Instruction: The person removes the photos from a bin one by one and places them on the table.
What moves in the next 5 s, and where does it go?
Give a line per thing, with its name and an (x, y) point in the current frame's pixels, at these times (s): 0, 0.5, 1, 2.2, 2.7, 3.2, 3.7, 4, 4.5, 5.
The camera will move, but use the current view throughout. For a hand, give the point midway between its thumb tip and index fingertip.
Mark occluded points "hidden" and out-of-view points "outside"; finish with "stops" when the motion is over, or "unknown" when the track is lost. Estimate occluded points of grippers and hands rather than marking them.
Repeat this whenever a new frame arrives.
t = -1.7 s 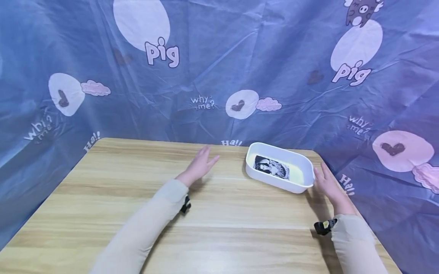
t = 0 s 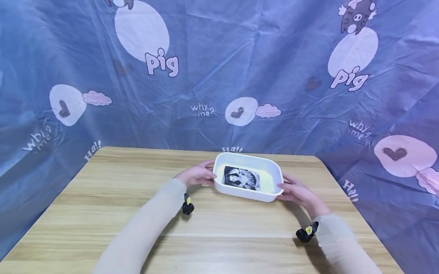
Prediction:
white plastic bin: (248, 177) (219, 184) (205, 189) stops
black-and-white portrait photo: (241, 178) (214, 186) (201, 191) (201, 191) (200, 191) (201, 189) (203, 186) (206, 175) (235, 155) (252, 159)
left hand: (220, 170) (188, 181) (172, 186) stops
right hand: (284, 181) (256, 185) (244, 187) (211, 185) (209, 190) (210, 184) (217, 176) (225, 168) (252, 157) (269, 164)

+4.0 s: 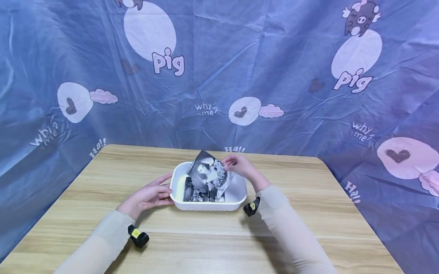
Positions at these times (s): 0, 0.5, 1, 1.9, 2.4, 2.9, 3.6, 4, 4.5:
black-and-white portrait photo: (209, 174) (238, 154) (255, 159) (250, 166) stops
black-and-white scene photo: (200, 193) (200, 193) (200, 193) (200, 193) (200, 193) (200, 193) (200, 193) (205, 188) (205, 186)
right hand: (228, 167) (255, 157) (271, 164) (269, 162) (256, 148) (223, 164) (212, 184) stops

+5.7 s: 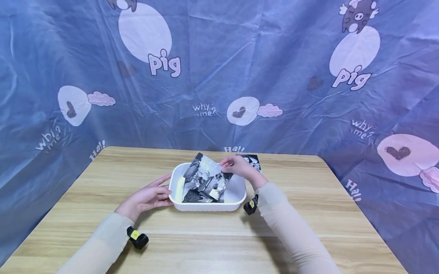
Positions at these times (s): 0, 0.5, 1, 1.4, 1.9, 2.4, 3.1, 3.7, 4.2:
black-and-white scene photo: (207, 177) (225, 158) (256, 152) (274, 159) (272, 166) (272, 168) stops
right hand: (225, 169) (244, 155) (274, 154) (289, 164) (289, 170) (290, 170) (272, 151) (222, 168) (214, 181)

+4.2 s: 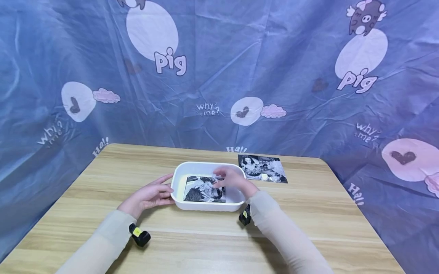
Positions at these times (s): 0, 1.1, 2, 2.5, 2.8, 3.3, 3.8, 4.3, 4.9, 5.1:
black-and-white photo of people: (205, 190) (204, 188) (204, 178) (233, 150) (258, 149) (287, 162) (289, 170) stops
right hand: (216, 181) (217, 186) (221, 171) (251, 152) (276, 153) (302, 167) (305, 176) (307, 176) (289, 154) (275, 148)

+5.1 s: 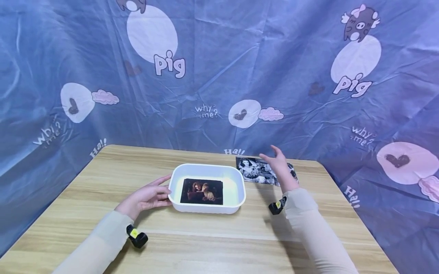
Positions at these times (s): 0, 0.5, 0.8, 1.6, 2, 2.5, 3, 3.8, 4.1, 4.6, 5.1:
dark color photo of two people: (202, 191) (202, 191) (202, 191) (203, 191) (203, 190) (203, 189) (204, 178) (255, 158) (280, 163) (301, 175) (300, 176)
right hand: (272, 150) (230, 160) (212, 178) (212, 190) (213, 189) (216, 182) (220, 172) (273, 161) (297, 167) (316, 181) (319, 183)

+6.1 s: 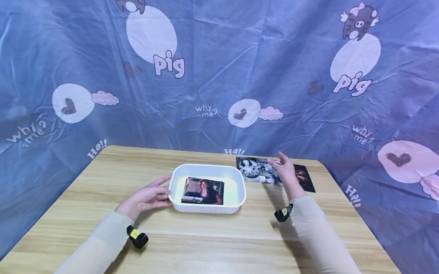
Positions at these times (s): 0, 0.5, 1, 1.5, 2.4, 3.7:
color photo of red-haired woman: (203, 190) (203, 190) (203, 190) (204, 191) (205, 190) (240, 165)
right hand: (280, 157) (239, 161) (214, 181) (212, 192) (213, 184) (257, 167)

